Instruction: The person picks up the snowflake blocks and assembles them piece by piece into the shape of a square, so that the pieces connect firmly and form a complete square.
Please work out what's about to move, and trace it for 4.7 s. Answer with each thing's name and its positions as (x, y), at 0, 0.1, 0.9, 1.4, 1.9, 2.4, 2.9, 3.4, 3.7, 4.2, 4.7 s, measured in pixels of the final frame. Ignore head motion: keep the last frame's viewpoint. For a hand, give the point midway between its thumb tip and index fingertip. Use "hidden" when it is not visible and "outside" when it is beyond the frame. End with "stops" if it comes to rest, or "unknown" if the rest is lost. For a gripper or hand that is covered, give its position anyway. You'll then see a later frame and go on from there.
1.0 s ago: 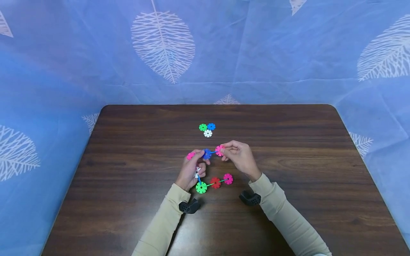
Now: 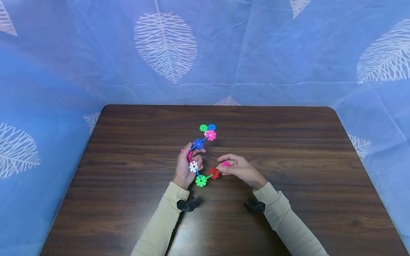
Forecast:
multicolored snowflake block assembly: (193, 166) (194, 166) (209, 176) (206, 178) (204, 177) (201, 178) (202, 177) (205, 179) stops
blue snowflake block: (212, 127) (212, 127) (212, 127) (212, 127) (212, 127) (212, 127) (212, 126) (221, 127) (227, 132) (216, 143) (205, 149)
left hand: (200, 145) (199, 145) (206, 156) (201, 152) (199, 152) (196, 152) (197, 149) (200, 152) stops
right hand: (224, 163) (224, 164) (232, 149) (226, 148) (227, 132) (218, 124) (216, 126) (226, 126) (232, 129) (223, 143) (212, 150)

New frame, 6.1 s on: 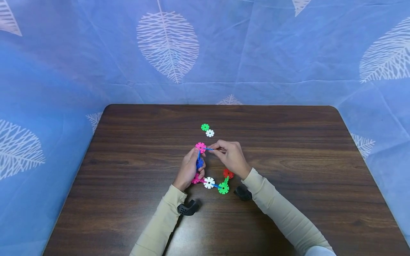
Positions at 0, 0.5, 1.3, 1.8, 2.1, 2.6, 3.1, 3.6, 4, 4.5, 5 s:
multicolored snowflake block assembly: (209, 183) (204, 178) (202, 178) (202, 177) (202, 177) (202, 176) (204, 175) (207, 175) (207, 175) (207, 175) (208, 178)
blue snowflake block: (209, 149) (201, 147) (194, 149) (193, 150) (193, 150) (194, 149) (196, 149) (198, 148) stops
white snowflake block: (209, 133) (209, 133) (209, 133) (209, 132) (211, 132) (223, 131) (228, 136) (215, 144) (209, 148) stops
left hand: (206, 153) (199, 150) (193, 154) (192, 155) (192, 154) (193, 151) (196, 150) (197, 150) (198, 150) (198, 151) (200, 153)
right hand: (214, 150) (212, 144) (219, 130) (214, 133) (216, 132) (229, 129) (235, 135) (222, 144) (215, 149) stops

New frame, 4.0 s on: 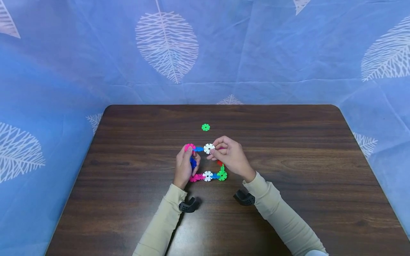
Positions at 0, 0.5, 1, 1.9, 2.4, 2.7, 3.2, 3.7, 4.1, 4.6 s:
white snowflake block: (209, 149) (207, 149) (208, 150) (202, 149) (201, 149) (200, 149) (201, 147) (203, 146) stops
green snowflake block: (206, 127) (206, 127) (206, 127) (206, 127) (206, 127) (205, 127) (210, 126) (225, 129) (228, 136) (217, 147)
right hand: (216, 150) (214, 150) (215, 151) (229, 128) (219, 127) (210, 126) (214, 125) (231, 128) (235, 136) (224, 148)

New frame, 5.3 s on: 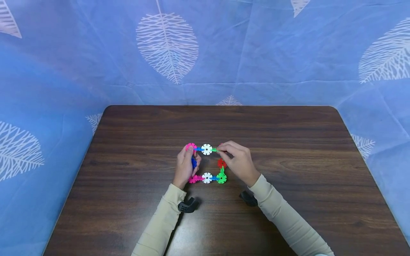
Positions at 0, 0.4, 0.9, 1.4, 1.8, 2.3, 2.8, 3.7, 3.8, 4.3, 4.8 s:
multicolored snowflake block assembly: (207, 178) (207, 179) (209, 178) (207, 177) (209, 179) (210, 179) (208, 179) (213, 180) stops
right hand: (221, 153) (223, 154) (223, 151) (238, 147) (231, 150) (233, 150) (230, 150) (234, 148) (233, 149) (235, 146) (235, 149)

